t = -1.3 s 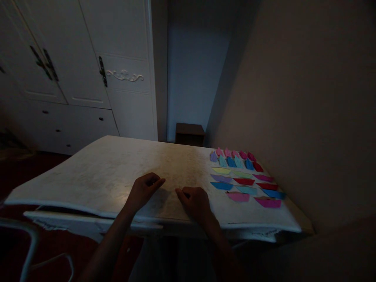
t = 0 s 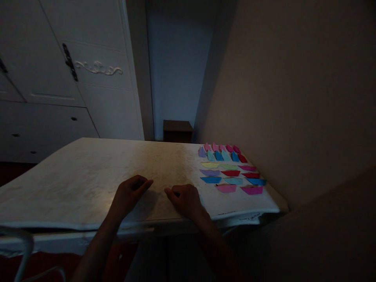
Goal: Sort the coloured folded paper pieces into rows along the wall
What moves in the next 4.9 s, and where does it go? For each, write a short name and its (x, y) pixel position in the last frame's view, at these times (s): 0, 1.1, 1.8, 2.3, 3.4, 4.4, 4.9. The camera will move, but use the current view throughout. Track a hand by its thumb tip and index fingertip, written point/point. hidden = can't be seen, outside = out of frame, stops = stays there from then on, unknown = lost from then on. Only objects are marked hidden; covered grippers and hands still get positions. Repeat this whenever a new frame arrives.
pink folded paper: (223, 148) (223, 148) (223, 148) (223, 148) (223, 148) (219, 148) (211, 151)
blue folded paper: (219, 156) (219, 156) (219, 156) (219, 156) (219, 156) (216, 155) (208, 159)
light blue folded paper: (227, 156) (227, 156) (227, 156) (227, 156) (227, 156) (222, 160) (215, 161)
left hand: (153, 181)/(148, 186) (152, 181)/(149, 184) (152, 182)/(148, 184) (151, 181)/(147, 188) (185, 168)/(182, 172) (221, 157)/(217, 150) (209, 160)/(208, 154)
right hand: (166, 190)/(173, 202) (165, 195)/(171, 205) (165, 195)/(172, 205) (166, 194)/(175, 206) (243, 154)/(244, 151) (220, 152)/(219, 149) (212, 154)/(211, 150)

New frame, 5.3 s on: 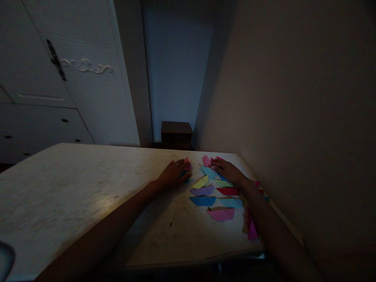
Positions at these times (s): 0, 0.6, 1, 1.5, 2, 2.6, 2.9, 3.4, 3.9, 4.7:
pink folded paper: (187, 164) (168, 172) (165, 173) (162, 173) (159, 169) (158, 168) (156, 169) (158, 168) (156, 172) hidden
pink folded paper: (212, 157) (212, 157) (212, 157) (212, 157) (167, 163) stops
pale teal folded paper: hidden (157, 194) (153, 194) (133, 210) (113, 222) stops
blue folded paper: (193, 177) (175, 187) (176, 187) (172, 185) (156, 186) (160, 185) (161, 184) (161, 184) (165, 181) (173, 177)
yellow folded paper: (200, 183) (200, 183) (191, 181) (179, 179) (164, 177) (165, 175) (165, 174) (169, 175) (169, 172) hidden
lavender folded paper: (202, 190) (202, 190) (192, 191) (178, 191) (164, 186) (165, 187) (166, 188) (166, 189) (164, 192) (158, 198)
blue folded paper: (203, 201) (203, 201) (197, 206) hidden hidden hidden hidden hidden hidden (178, 193)
pink folded paper: (222, 214) (222, 214) hidden hidden hidden hidden hidden hidden hidden (182, 199)
left hand: (190, 174)/(190, 166) (170, 175)/(173, 164) (164, 200)/(172, 176) (157, 189)/(161, 167) (155, 181)/(161, 170) (158, 174)/(162, 175) (156, 171)/(161, 175) (157, 173)/(163, 174) (151, 167)/(159, 166) (165, 184)/(173, 177)
right hand: (212, 167)/(209, 163) (216, 172)/(213, 161) (191, 212)/(185, 190) (173, 198)/(174, 175) (158, 194)/(160, 166) (156, 195)/(157, 185) (160, 193)/(157, 182) (163, 194)/(166, 184) (161, 190)/(159, 193) (177, 182)/(176, 182)

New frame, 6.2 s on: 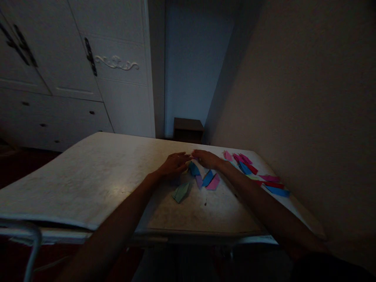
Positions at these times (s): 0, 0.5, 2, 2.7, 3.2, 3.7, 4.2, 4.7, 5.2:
magenta folded paper: (237, 158) (237, 158) (203, 163) (201, 162) (201, 162) (201, 162) hidden hidden hidden
light blue folded paper: (229, 166) (229, 166) (206, 173) (206, 172) (206, 172) (206, 172) hidden hidden hidden
red folded paper: (253, 169) (253, 169) (253, 169) (253, 169) (253, 169) (253, 169) (211, 157) (209, 160) (209, 160)
yellow folded paper: hidden hidden (177, 160) (169, 162) stops
magenta folded paper: (270, 179) (270, 179) (270, 179) hidden hidden (254, 176) (254, 176) (234, 170) hidden
red folded paper: (250, 183) (250, 183) (250, 183) (250, 183) (250, 183) (222, 176) hidden hidden hidden
red folded paper: (274, 185) (274, 185) (274, 185) (274, 185) (274, 185) (274, 185) (274, 185) (274, 185) (190, 168)
blue folded paper: (207, 179) (207, 182) (201, 187) stops
blue folded paper: (278, 191) (278, 191) (278, 191) (278, 191) (278, 191) (278, 191) (278, 191) (278, 191) (191, 174)
pink folded paper: (214, 183) (212, 185) (212, 193) (212, 193) (212, 193) (212, 193) (198, 192) (189, 200) (179, 211)
magenta folded paper: (265, 210) (265, 210) (265, 210) (265, 210) (265, 210) (235, 202) (211, 193) (211, 195) (178, 201)
left hand: (188, 165)/(193, 159) (191, 168)/(192, 166) (200, 180)/(200, 161) (199, 179)/(199, 166) (200, 179)/(198, 167) (201, 178)/(199, 166) (197, 169)/(193, 161) (210, 196)/(214, 182) (185, 184)/(191, 177)
right hand: (198, 159)/(190, 157) (212, 174)/(197, 169) (206, 169)/(200, 160) unknown

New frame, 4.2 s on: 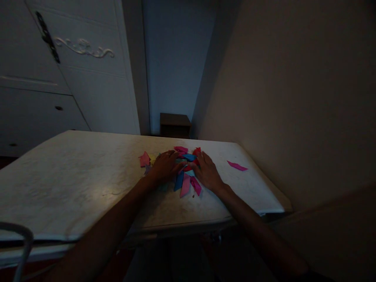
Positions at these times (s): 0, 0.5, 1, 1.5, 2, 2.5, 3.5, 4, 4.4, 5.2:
magenta folded paper: (237, 166) (220, 162) hidden hidden hidden hidden hidden hidden hidden hidden
red folded paper: (253, 172) (253, 172) (177, 164) (149, 164) (145, 163) (141, 159) (138, 159) stops
blue folded paper: (256, 177) (256, 177) (178, 169) (152, 186) stops
pink folded paper: (186, 186) (177, 195) (166, 207) stops
magenta folded paper: (196, 186) (196, 188) (162, 197) (162, 197) (162, 197) (162, 197) (162, 197) (162, 197) hidden hidden
left hand: (185, 163)/(180, 156) (198, 189)/(201, 175) (172, 179)/(178, 173) (140, 171)/(145, 168) (149, 175)/(153, 166) (148, 168)/(151, 162) (145, 172)/(148, 167) (129, 171)/(134, 166) (121, 193)/(117, 180) (113, 204)/(112, 188)
right hand: (193, 163)/(199, 153) (219, 165)/(217, 159) (179, 169)/(182, 159) (152, 152)/(152, 143) (164, 154)/(160, 153) (154, 173)/(144, 162) (169, 172)/(165, 162) (174, 200)/(164, 173) (174, 196)/(166, 190) (180, 161)/(178, 160)

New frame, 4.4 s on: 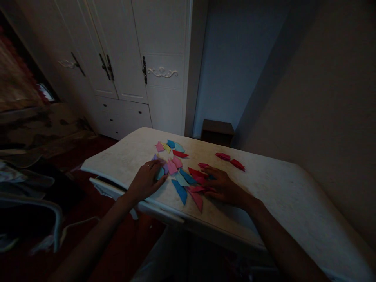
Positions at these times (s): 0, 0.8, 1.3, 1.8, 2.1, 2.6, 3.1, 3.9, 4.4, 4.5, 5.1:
magenta folded paper: (223, 157) (223, 157) (223, 157) (223, 157) (223, 157) (223, 156) (223, 163) (215, 163) (208, 157) (202, 155) hidden
left hand: (166, 176)/(165, 166) (161, 181)/(163, 169) (207, 194)/(208, 177) (211, 201)/(212, 199) (205, 200)/(205, 195) (193, 178)/(190, 165) (187, 172)/(186, 161) (186, 174)/(184, 167) (173, 171)/(172, 163) (174, 171)/(173, 162) (164, 158)/(159, 151)
right hand: (205, 194)/(199, 186) (216, 165)/(215, 164) (216, 165)/(215, 164) (215, 165)/(215, 165) (212, 166)/(211, 162) (224, 163)/(223, 159) (231, 173)/(229, 176) (220, 170)/(217, 168) (213, 158)/(212, 160) (206, 155)/(205, 156) (208, 163)/(211, 156)

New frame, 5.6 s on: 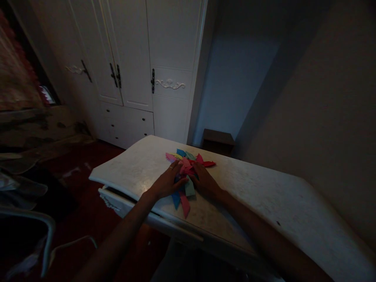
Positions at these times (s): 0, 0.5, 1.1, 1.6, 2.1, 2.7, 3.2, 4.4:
left hand: (186, 179)/(183, 163) (188, 182)/(184, 164) (185, 177)/(178, 166) (185, 174)/(184, 164) (183, 172)/(184, 166) (181, 170)/(180, 171) (181, 172)/(180, 171) (189, 144)/(190, 139)
right hand: (189, 175)/(190, 163) (184, 166)/(182, 160) (200, 168)/(201, 168) (187, 167)/(189, 159) (193, 160)/(190, 156) (204, 157)/(200, 154) (200, 159)/(196, 155) (220, 185)/(212, 182)

